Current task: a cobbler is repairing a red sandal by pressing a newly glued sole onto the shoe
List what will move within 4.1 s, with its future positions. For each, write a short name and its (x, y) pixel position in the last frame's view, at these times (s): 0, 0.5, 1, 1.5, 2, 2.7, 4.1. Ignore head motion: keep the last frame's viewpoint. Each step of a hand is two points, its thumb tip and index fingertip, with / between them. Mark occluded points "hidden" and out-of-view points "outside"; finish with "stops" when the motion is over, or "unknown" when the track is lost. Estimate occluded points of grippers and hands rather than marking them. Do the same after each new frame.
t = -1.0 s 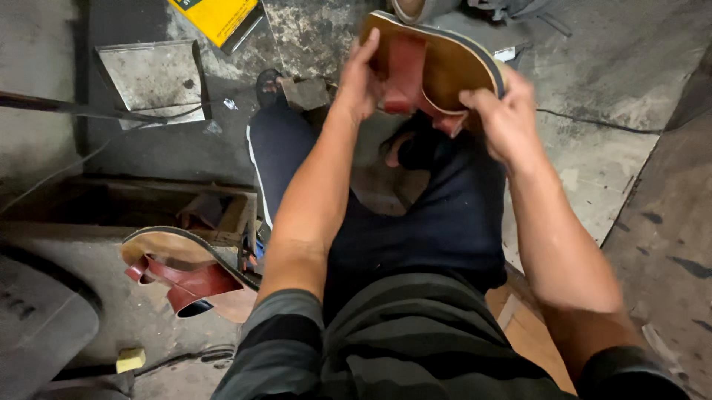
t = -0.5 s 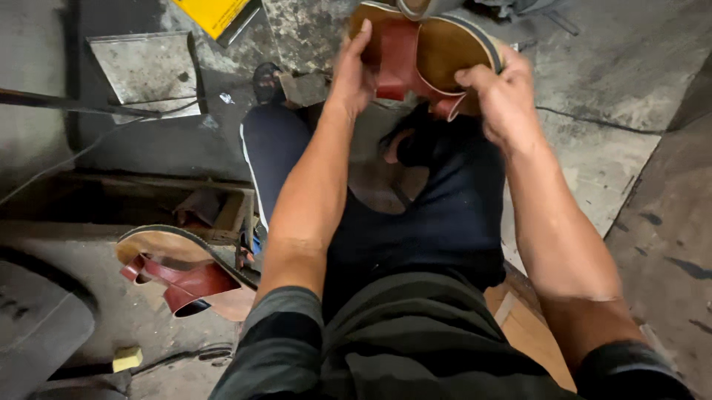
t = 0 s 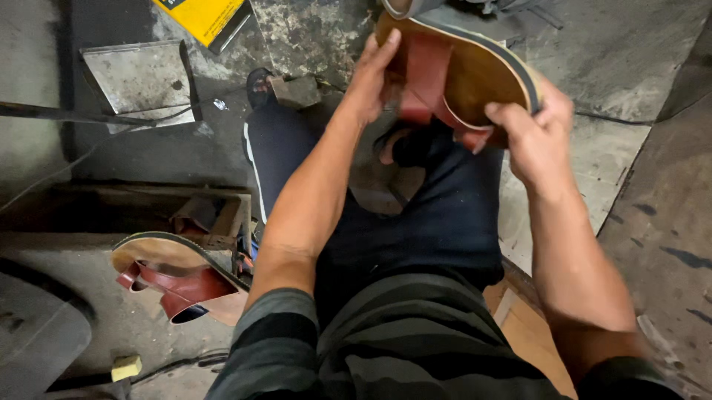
red leather sandal: (456, 78) (458, 73) (454, 71) (433, 60) (426, 63) (416, 55) (426, 59)
left hand: (393, 32)/(398, 29) (397, 33)/(399, 28) (397, 39)/(398, 31) (380, 30)/(384, 32) (382, 40)/(379, 26) (370, 36)/(368, 24) (377, 40)/(365, 24)
right hand: (492, 110)/(492, 72) (497, 101)/(496, 67) (492, 97)/(490, 67) (479, 89)/(475, 59) (457, 88)/(455, 68) (445, 72)/(443, 48) (457, 85)/(451, 61)

